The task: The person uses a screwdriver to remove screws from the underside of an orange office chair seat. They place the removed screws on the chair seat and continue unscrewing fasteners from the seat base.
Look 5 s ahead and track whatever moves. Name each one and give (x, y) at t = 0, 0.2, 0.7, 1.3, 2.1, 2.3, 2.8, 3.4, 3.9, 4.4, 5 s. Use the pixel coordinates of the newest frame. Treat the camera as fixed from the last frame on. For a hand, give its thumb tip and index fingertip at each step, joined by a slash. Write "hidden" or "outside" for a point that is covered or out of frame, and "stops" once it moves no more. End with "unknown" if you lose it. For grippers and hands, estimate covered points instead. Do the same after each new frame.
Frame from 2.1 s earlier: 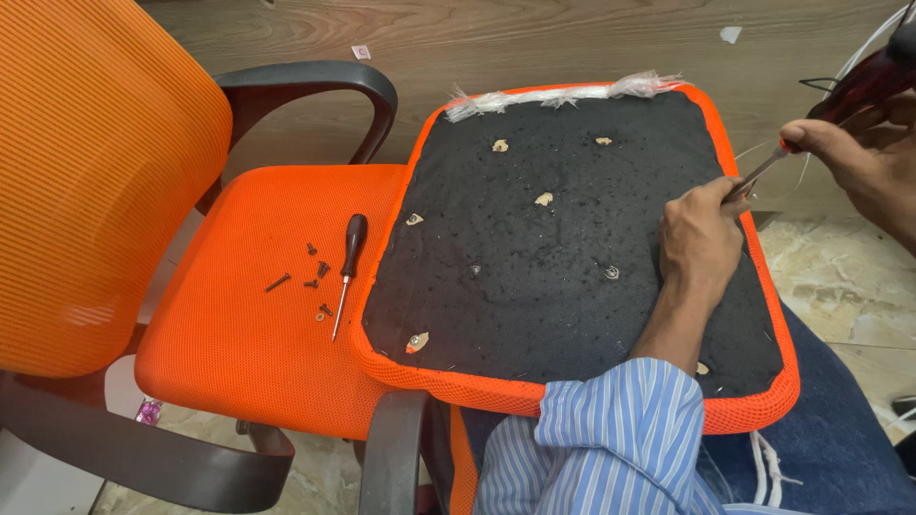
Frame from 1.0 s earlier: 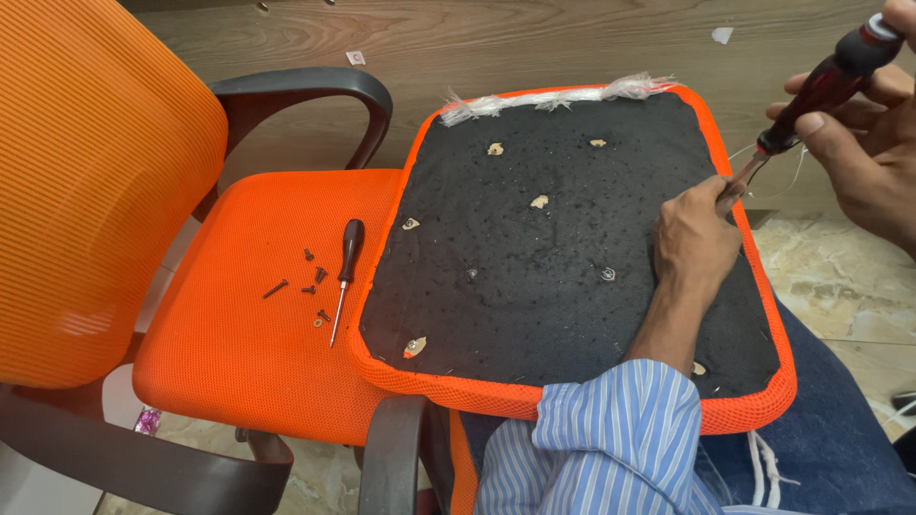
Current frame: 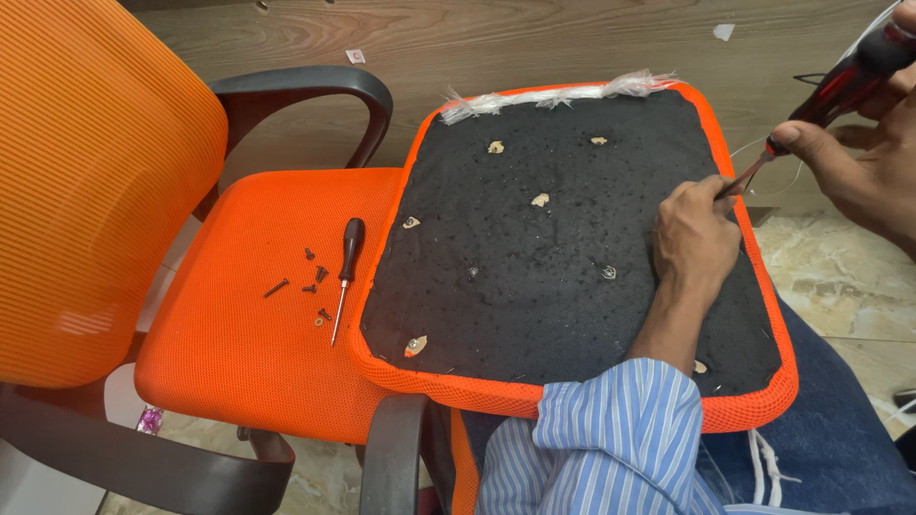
right hand: (787, 126)/(847, 45) (805, 134)/(813, 71) (791, 125)/(830, 98) (787, 124)/(818, 94) (774, 131)/(818, 95) (800, 126)/(825, 72) (790, 128)/(813, 121) (789, 132)/(851, 52) (806, 123)/(821, 96) (806, 115)/(825, 78) (840, 109)/(841, 65)

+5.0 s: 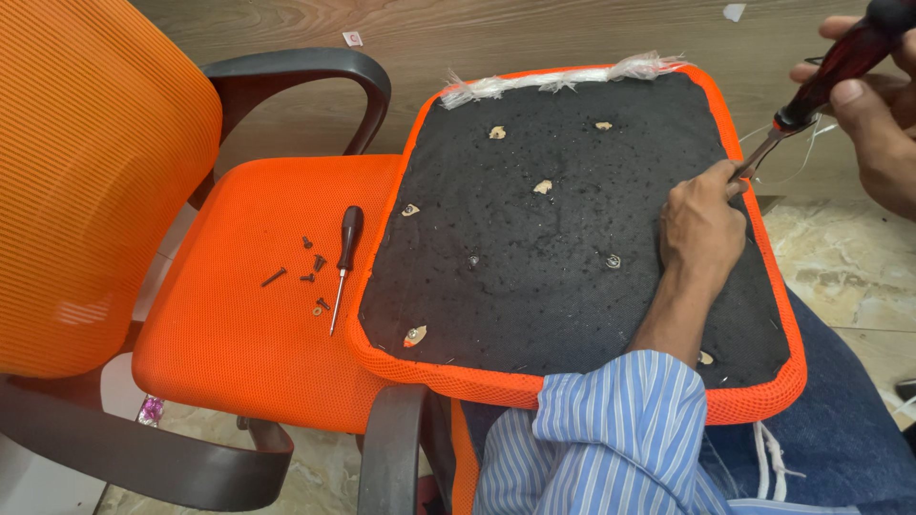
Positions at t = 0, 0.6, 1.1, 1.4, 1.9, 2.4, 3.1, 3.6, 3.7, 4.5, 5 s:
left hand: (725, 196)/(743, 171) (749, 195)/(731, 176) (725, 192)/(732, 172) (731, 188)/(733, 176) (732, 188)/(732, 174) (722, 196)/(731, 166) (731, 190)/(733, 179) (727, 189)/(731, 178) (731, 189)/(733, 174) (722, 205)/(734, 172) (748, 191)/(735, 184)
right hand: (851, 93)/(853, 48) (867, 91)/(873, 42) (821, 103)/(843, 90) (841, 94)/(833, 72) (821, 110)/(847, 75) (800, 117)/(829, 108) (820, 97)/(821, 101) (843, 85)/(829, 70) (831, 91)/(829, 79) (802, 104)/(853, 38) (798, 109)/(829, 96)

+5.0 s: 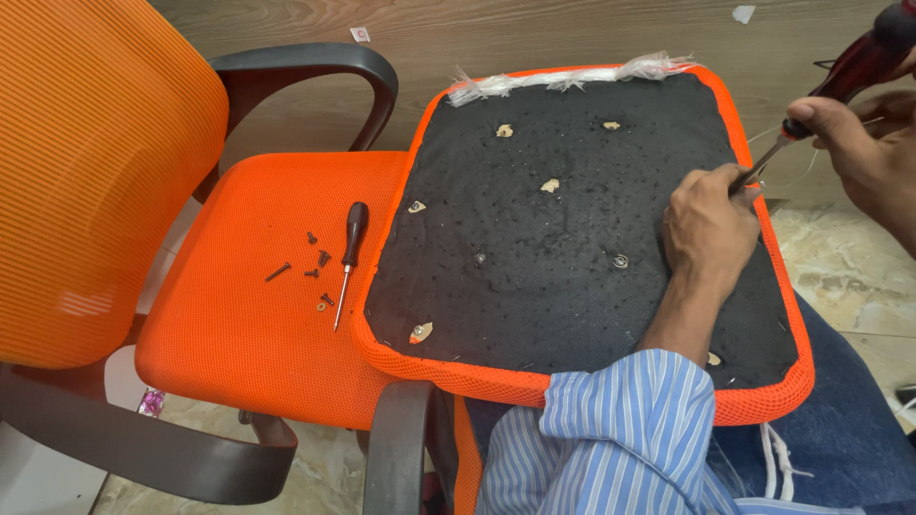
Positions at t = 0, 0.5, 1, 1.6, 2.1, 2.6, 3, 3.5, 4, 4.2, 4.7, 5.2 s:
left hand: (756, 191)/(743, 183) (737, 189)/(744, 175) (745, 192)/(741, 178) (741, 188)/(744, 174) (734, 192)/(741, 174) (744, 188)/(743, 172) (737, 194)/(741, 175) (748, 199)/(745, 177) (735, 196)/(737, 179) (728, 206)/(740, 176) (749, 190)/(739, 177) (731, 198)/(744, 175)
right hand: (808, 109)/(840, 96) (830, 96)/(831, 104) (824, 116)/(835, 120) (838, 98)/(848, 72) (864, 88)/(858, 58) (855, 94)/(875, 45) (810, 110)/(822, 108) (821, 111)/(824, 119) (822, 100)/(829, 75) (800, 124)/(872, 48) (814, 114)/(850, 83) (817, 117)/(859, 48)

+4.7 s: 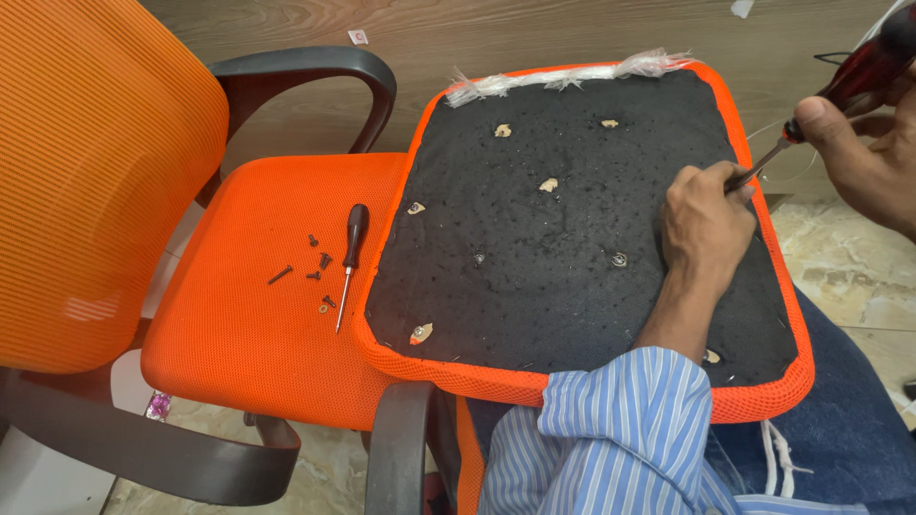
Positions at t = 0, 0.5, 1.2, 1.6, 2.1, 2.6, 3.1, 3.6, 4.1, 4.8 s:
left hand: (749, 188)/(740, 175) (731, 196)/(744, 173) (742, 191)/(741, 179) (729, 202)/(742, 173) (746, 188)/(743, 180) (733, 195)/(738, 174) (747, 195)/(743, 172) (725, 205)/(741, 173) (745, 192)/(746, 176) (744, 191)/(739, 181)
right hand: (814, 111)/(849, 80) (815, 114)/(857, 45) (806, 117)/(849, 83) (813, 94)/(845, 80) (886, 74)/(862, 54) (852, 94)/(852, 52) (810, 122)/(834, 106) (812, 109)/(826, 94) (853, 94)/(847, 71) (825, 102)/(896, 11)

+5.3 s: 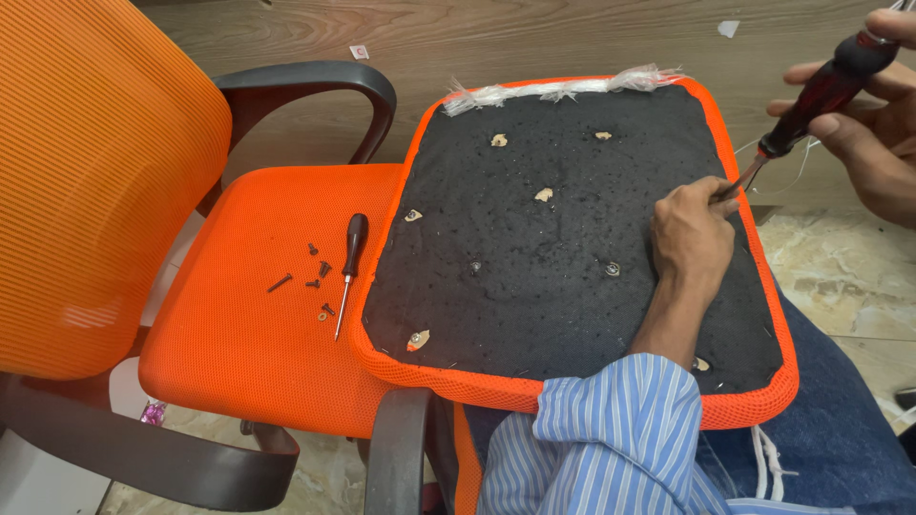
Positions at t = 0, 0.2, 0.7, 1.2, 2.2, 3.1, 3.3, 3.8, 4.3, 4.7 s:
right hand: (813, 115)/(853, 29) (790, 132)/(857, 34) (777, 132)/(847, 33) (784, 138)/(849, 38) (777, 141)/(822, 86) (771, 143)/(837, 68) (773, 146)/(828, 50) (761, 150)/(794, 124) (777, 130)/(808, 97) (793, 134)/(823, 51)

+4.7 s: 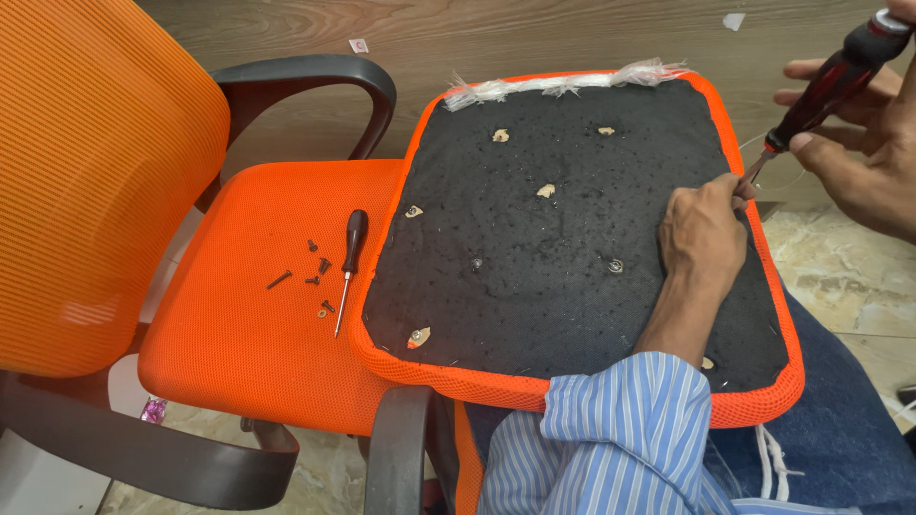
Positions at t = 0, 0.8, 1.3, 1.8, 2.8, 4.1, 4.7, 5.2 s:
large screwdriver with dark red and black handle: (801, 114) (801, 113) (806, 114) (822, 114) (809, 113) (811, 116) (820, 113) (811, 108)
right hand: (799, 131)/(831, 46) (798, 129)/(827, 68) (814, 130)/(823, 70) (789, 131)/(831, 103) (800, 131)/(836, 80) (807, 130)/(843, 79) (785, 131)/(831, 102) (805, 119)/(887, 10)

